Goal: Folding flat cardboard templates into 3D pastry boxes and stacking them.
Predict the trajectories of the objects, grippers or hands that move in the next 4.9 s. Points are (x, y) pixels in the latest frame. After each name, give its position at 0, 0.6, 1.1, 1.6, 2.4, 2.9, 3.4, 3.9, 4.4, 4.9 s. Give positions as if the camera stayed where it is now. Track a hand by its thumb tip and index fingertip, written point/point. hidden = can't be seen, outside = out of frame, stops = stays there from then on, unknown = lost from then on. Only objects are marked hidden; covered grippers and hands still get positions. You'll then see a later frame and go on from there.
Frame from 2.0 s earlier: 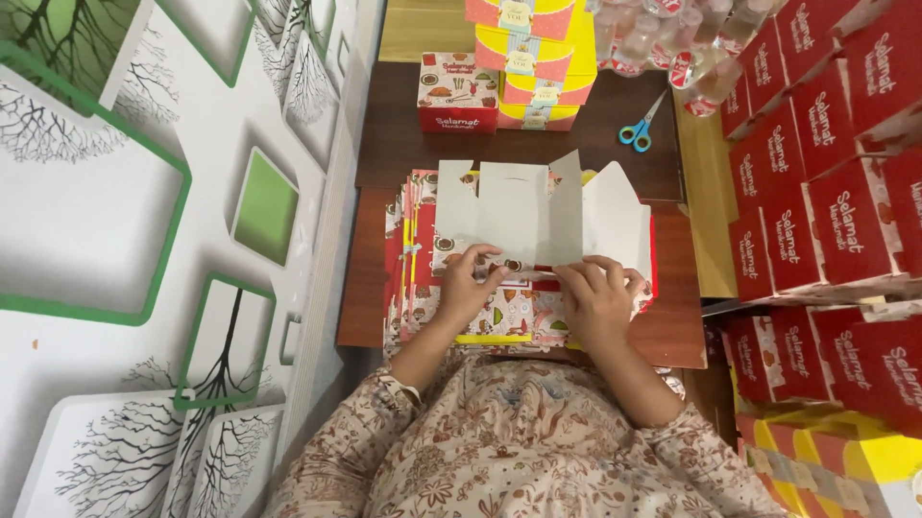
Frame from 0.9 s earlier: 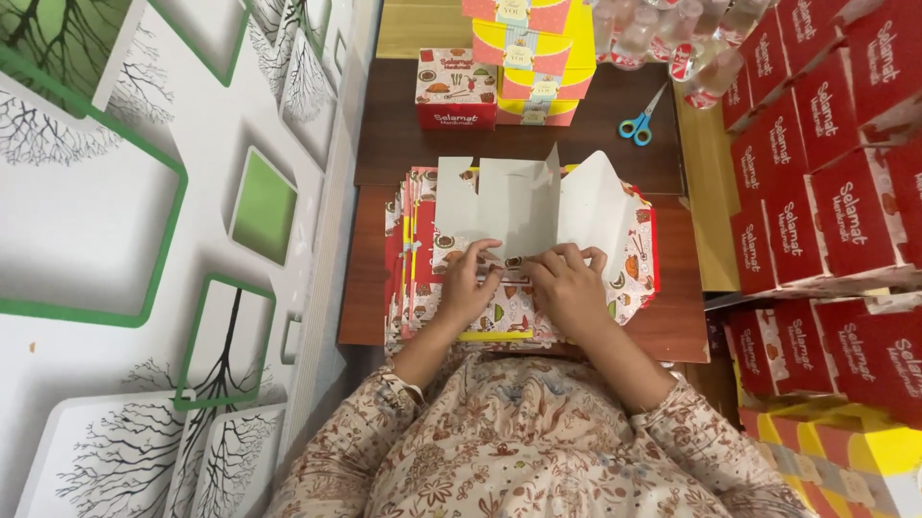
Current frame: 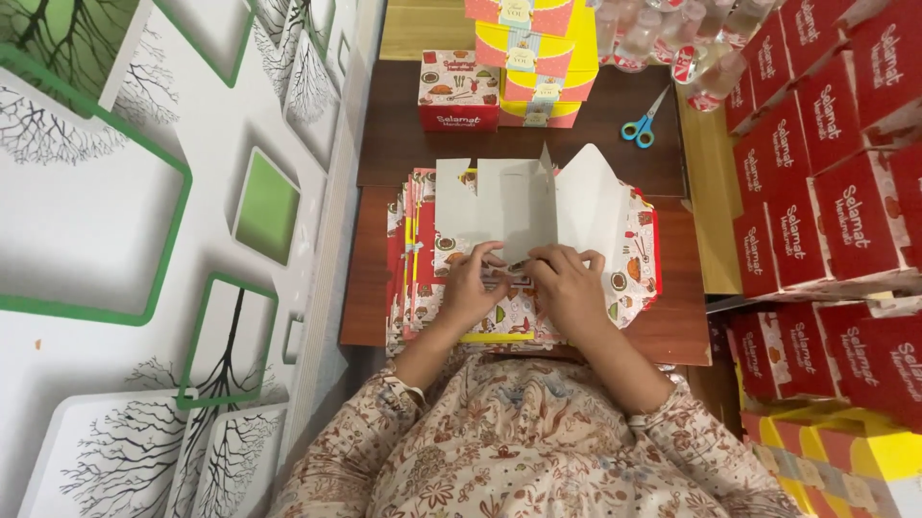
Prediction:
red food-print pastry box: (527, 216) (534, 218) (534, 217) (538, 219) (522, 228) (488, 230) stops
stack of flat box templates: hidden hidden hidden hidden hidden hidden outside outside outside (651, 26)
left hand: (508, 282)/(503, 249) (453, 277)/(453, 272) (498, 271)/(501, 270) (507, 273)/(510, 271) (436, 209)/(455, 189) (466, 132)/(463, 108) (494, 176)/(494, 160) (478, 123)/(465, 107) outside (505, 15)/outside
right hand: (536, 271)/(527, 272) (544, 268)/(543, 267) (540, 272)/(541, 275) (531, 272)/(535, 278) (595, 264)/(605, 239) (751, 96)/(697, 79) outside outside outside (844, 76)/(899, 33)

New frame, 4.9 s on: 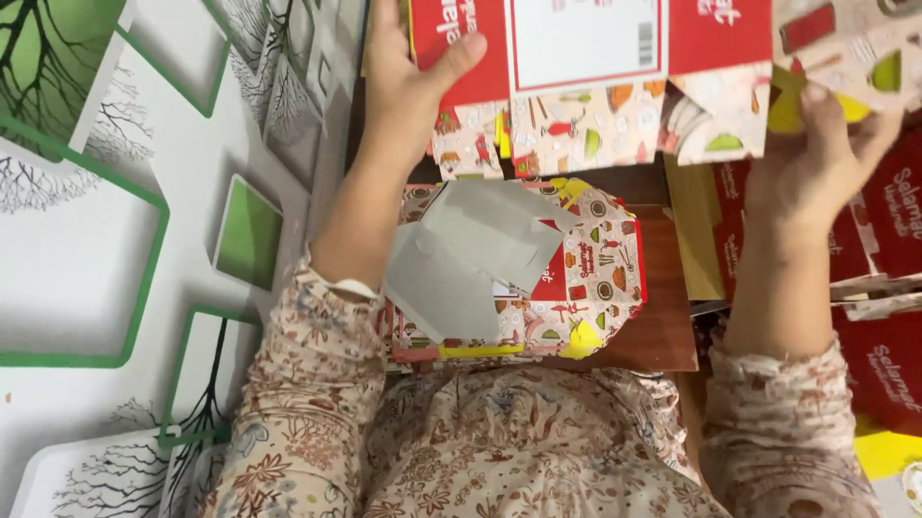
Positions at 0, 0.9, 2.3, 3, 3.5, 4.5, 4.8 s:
red food-print pastry box: (473, 256) (473, 256) (318, 133) (533, 323) (507, 287) (522, 222) (512, 235)
stack of flat box templates: (619, 58) (534, 269) (582, 286) (543, 316) stops
left hand: (481, 42)/outside (452, 291)/(412, 253) (257, 159)/(276, 146) (458, 232)/(451, 228) (437, 217)/(428, 183) (516, 279)/(515, 279) (522, 278)/(523, 275)
right hand: (810, 92)/(859, 52) (671, 289)/(692, 272) (677, 311)/(680, 312) (650, 291)/(722, 278) (584, 313)/(607, 269) (596, 299)/(585, 288) (584, 291)/(590, 291)

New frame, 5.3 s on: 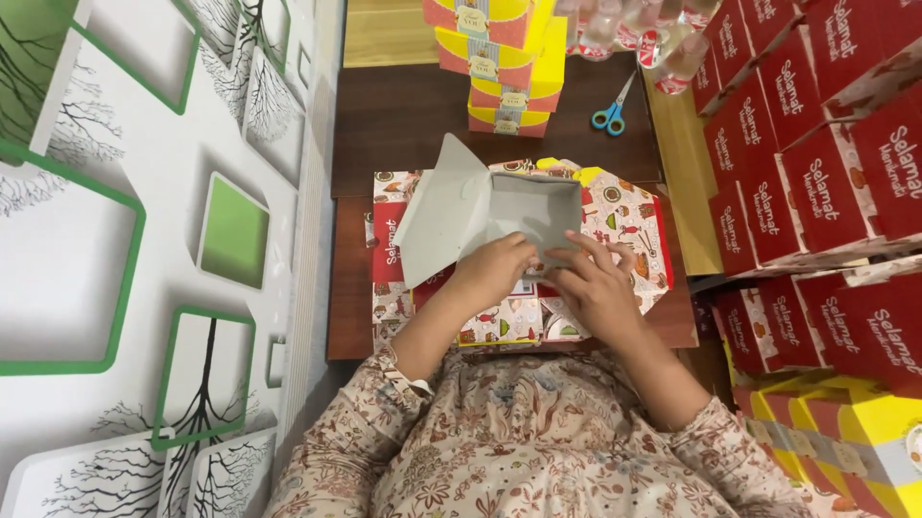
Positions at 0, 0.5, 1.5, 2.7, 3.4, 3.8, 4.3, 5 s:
red food-print pastry box: (507, 219) (511, 221) (509, 223) (529, 244) (529, 247) (531, 250) (529, 249) (525, 242)
left hand: (533, 260)/(529, 267) (467, 290)/(475, 280) (501, 286)/(507, 283) (458, 243)/(461, 232) (481, 272)/(470, 232) (496, 298)/(471, 248) (492, 265)/(472, 239) (525, 288)/(482, 233)
right hand: (550, 277)/(551, 280) (547, 270)/(552, 271) (583, 236)/(581, 228) (601, 230)/(593, 224) (581, 276)/(574, 228) (553, 307)/(575, 231) (555, 292)/(571, 252) (566, 284)/(571, 282)

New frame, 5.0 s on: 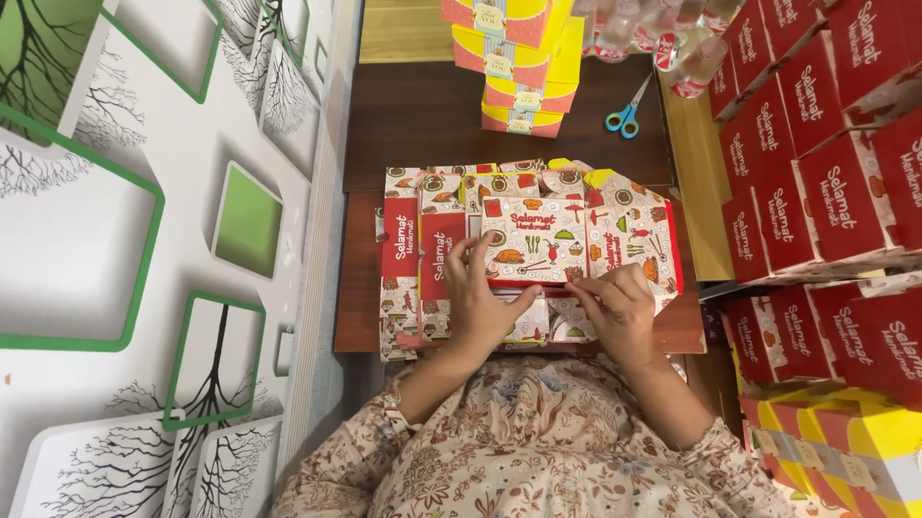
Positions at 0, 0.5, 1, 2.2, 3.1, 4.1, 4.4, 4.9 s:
red food-print pastry box: (534, 242) (539, 234) (527, 237) (543, 229) (543, 234) (545, 238) (632, 152) (603, 94)
left hand: (533, 288)/(491, 232) (519, 287)/(452, 232) (499, 282)/(453, 181) (517, 293)/(488, 183) (516, 299)/(488, 191) (502, 256)/(487, 224) (485, 242)/(460, 199) (473, 255)/(467, 225)
right hand: (574, 285)/(580, 283) (538, 270)/(547, 259) (499, 274)/(483, 242) (512, 274)/(502, 257) (540, 282)/(536, 265) (586, 271)/(601, 232) (674, 190)/(690, 174) (641, 94)/(659, 87)

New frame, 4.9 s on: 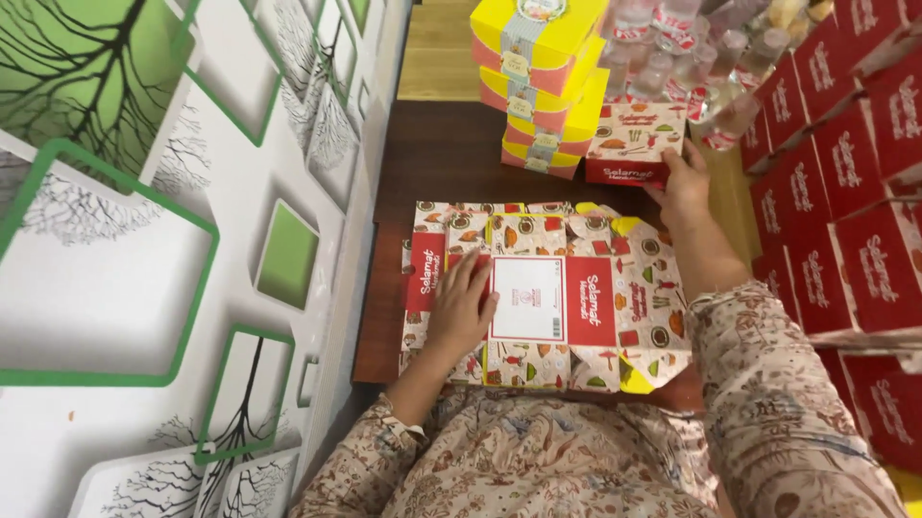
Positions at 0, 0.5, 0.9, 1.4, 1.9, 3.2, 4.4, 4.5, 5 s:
red food-print pastry box: (634, 144) (589, 131) (584, 136) stops
stack of flat box templates: (562, 299) (562, 299) (562, 299) (565, 302) (564, 302) (552, 299) (532, 299) (537, 295) (545, 295)
left hand: (497, 294)/(492, 263) (495, 293)/(493, 263) (492, 299)/(468, 255) (497, 324)/(442, 275) (492, 322)/(434, 277) (478, 309)/(440, 284) (454, 303)/(422, 279) (457, 304)/(420, 269) (476, 298)/(420, 257)
right hand: (671, 145)/(689, 139) (619, 144)/(632, 134) (626, 199)/(639, 181) (659, 319)/(705, 292) (654, 319)/(704, 295) (640, 316)/(702, 292) (639, 311)/(648, 293) (639, 309)/(653, 291) (640, 316)/(680, 299)

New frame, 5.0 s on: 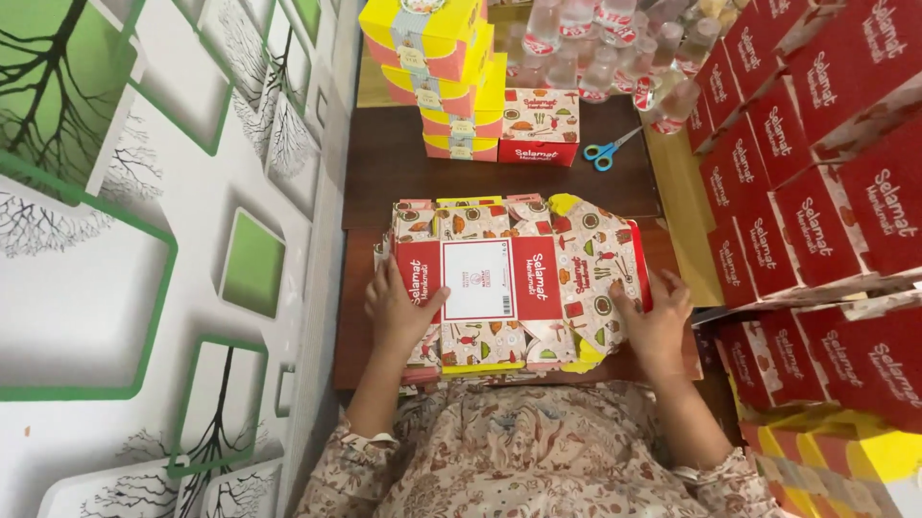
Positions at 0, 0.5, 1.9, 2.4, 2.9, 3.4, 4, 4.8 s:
single flat box template: hidden hidden (517, 278) (521, 284) (526, 289) (560, 298) (567, 262) (529, 253)
left hand: (450, 290)/(391, 256) (458, 296)/(391, 262) (458, 296)/(392, 262) (428, 279)/(359, 253) (439, 291)/(390, 259) (402, 267)/(362, 247) (319, 272)/(320, 242) (375, 259)/(402, 236)
right hand: (609, 294)/(646, 274) (610, 295)/(642, 273) (613, 270)/(628, 262) (656, 259)/(663, 249) (646, 269)/(656, 270) (724, 276)/(739, 282) (777, 228)/(788, 223) (686, 243)/(621, 222)

